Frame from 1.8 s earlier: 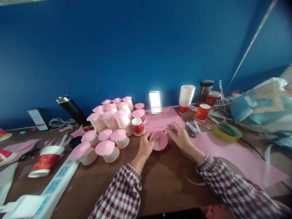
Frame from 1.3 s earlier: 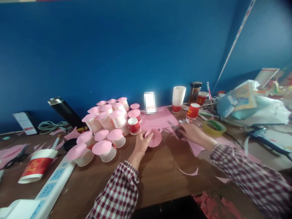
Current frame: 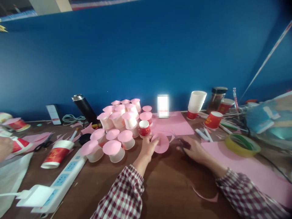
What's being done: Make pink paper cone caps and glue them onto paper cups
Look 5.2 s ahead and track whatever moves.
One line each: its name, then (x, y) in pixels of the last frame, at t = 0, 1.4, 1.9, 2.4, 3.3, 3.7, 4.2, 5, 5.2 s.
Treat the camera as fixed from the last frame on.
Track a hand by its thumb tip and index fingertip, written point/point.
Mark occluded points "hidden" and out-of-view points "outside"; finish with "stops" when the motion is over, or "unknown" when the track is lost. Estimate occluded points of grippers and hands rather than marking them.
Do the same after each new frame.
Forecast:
right hand: (178, 147)/(175, 139) (177, 152)/(173, 146) (177, 152)/(172, 144) (177, 152)/(172, 144) (177, 152)/(171, 143) (178, 152)/(171, 143) stops

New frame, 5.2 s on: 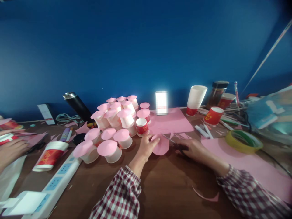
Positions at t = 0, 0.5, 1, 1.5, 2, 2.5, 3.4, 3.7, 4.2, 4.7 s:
pink paper cone cap: (160, 145) (160, 144) (160, 145) (160, 144) (160, 141) (160, 141) (161, 141) (161, 142) (165, 144) (171, 139)
scissors: (176, 144) (175, 144) (176, 144) (182, 134) (188, 126) (192, 127) (192, 129) (187, 127) (183, 131) (183, 131)
left hand: (161, 138)/(160, 138) (161, 138)/(160, 138) (161, 137)/(160, 138) (160, 137)/(159, 137) (159, 139)/(158, 134) (160, 141)/(160, 135) (159, 141)/(162, 138) (157, 142)/(163, 139) (158, 146)/(166, 141) (151, 140)/(142, 128)
right hand: (178, 151)/(171, 143) (177, 151)/(172, 145) (177, 150)/(173, 146) (183, 140)/(182, 133) (189, 133)/(191, 129) (195, 131)/(193, 125) (195, 131)/(193, 124) (192, 133)/(191, 126) (181, 145)/(175, 135) (184, 141)/(178, 139)

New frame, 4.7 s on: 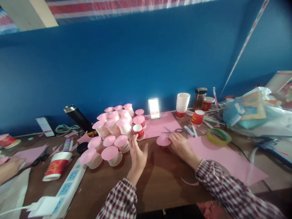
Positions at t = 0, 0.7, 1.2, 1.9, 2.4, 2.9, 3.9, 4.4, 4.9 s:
red and white paper cup: (138, 132) (139, 132) (153, 152) (154, 154) stops
white glue tube: (189, 131) (189, 131) (189, 131) (185, 129) (178, 145) (174, 147) (167, 151) stops
left hand: (146, 144)/(138, 134) (144, 131)/(133, 123) (155, 154)/(145, 140) (159, 158)/(151, 146) (158, 159)/(151, 146) (160, 161)/(154, 148) stops
right hand: (173, 142)/(168, 140) (189, 163)/(183, 159) (193, 134)/(193, 132) (189, 129)/(187, 130) (178, 146)/(178, 143) (172, 149)/(173, 150) (163, 155)/(164, 153) (164, 156)/(166, 155) (165, 154)/(166, 153)

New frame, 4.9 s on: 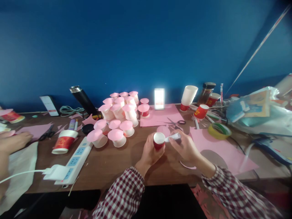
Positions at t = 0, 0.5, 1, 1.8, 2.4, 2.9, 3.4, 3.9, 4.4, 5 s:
white glue tube: (173, 137) (174, 137) (174, 137) (174, 141) (173, 143) (175, 144) (175, 144) (187, 133) (188, 121) (193, 120)
left hand: (163, 144)/(159, 136) (163, 145)/(159, 136) (163, 144)/(159, 135) (163, 145)/(160, 136) (163, 145)/(159, 136) (163, 145)/(158, 135) (164, 147)/(157, 136) (164, 146)/(157, 135) (164, 147)/(156, 132) (166, 149)/(156, 132)
right hand: (171, 138)/(171, 138) (171, 138)/(172, 136) (172, 137)/(171, 136) (172, 143)/(172, 139) (171, 145)/(170, 142) (172, 143)/(172, 142) (172, 145)/(172, 143) (186, 135)/(186, 130) (186, 122)/(186, 120) (167, 134)/(166, 128)

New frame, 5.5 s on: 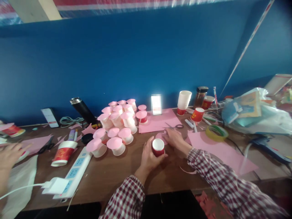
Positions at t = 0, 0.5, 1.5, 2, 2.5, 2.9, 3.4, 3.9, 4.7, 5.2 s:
pink paper cone cap: (161, 136) (161, 136) (160, 137) (160, 136) (160, 136) (160, 138) (169, 142) (180, 137) (170, 171) (164, 157)
left hand: (165, 155)/(154, 137) (167, 156)/(154, 136) (167, 156)/(154, 136) (167, 156)/(155, 136) (167, 156)/(155, 136) (167, 156)/(155, 137) (166, 156)/(151, 135) (159, 154)/(146, 138) (162, 175)/(160, 174) (159, 154)/(157, 159)
right hand: (164, 134)/(164, 132) (164, 132)/(163, 132) (163, 129)/(161, 132) (160, 128)/(160, 131) (161, 130)/(159, 128) (162, 133)/(160, 130) (174, 136)/(172, 134) (185, 134)/(185, 133) (177, 161)/(176, 160) (171, 149)/(171, 149)

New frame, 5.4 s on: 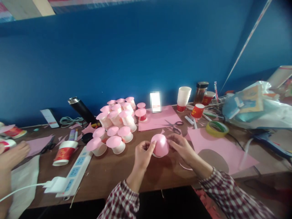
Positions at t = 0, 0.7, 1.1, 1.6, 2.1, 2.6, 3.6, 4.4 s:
left hand: (155, 142)/(153, 148) (152, 141)/(149, 138) (157, 146)/(148, 137) (157, 145)/(153, 139) stops
right hand: (167, 140)/(167, 140) (166, 139)/(166, 139) (165, 139)/(165, 139) (165, 140)/(164, 139) (170, 147)/(165, 143) (168, 151)/(161, 148) (169, 151)/(161, 147) (164, 153)/(160, 151)

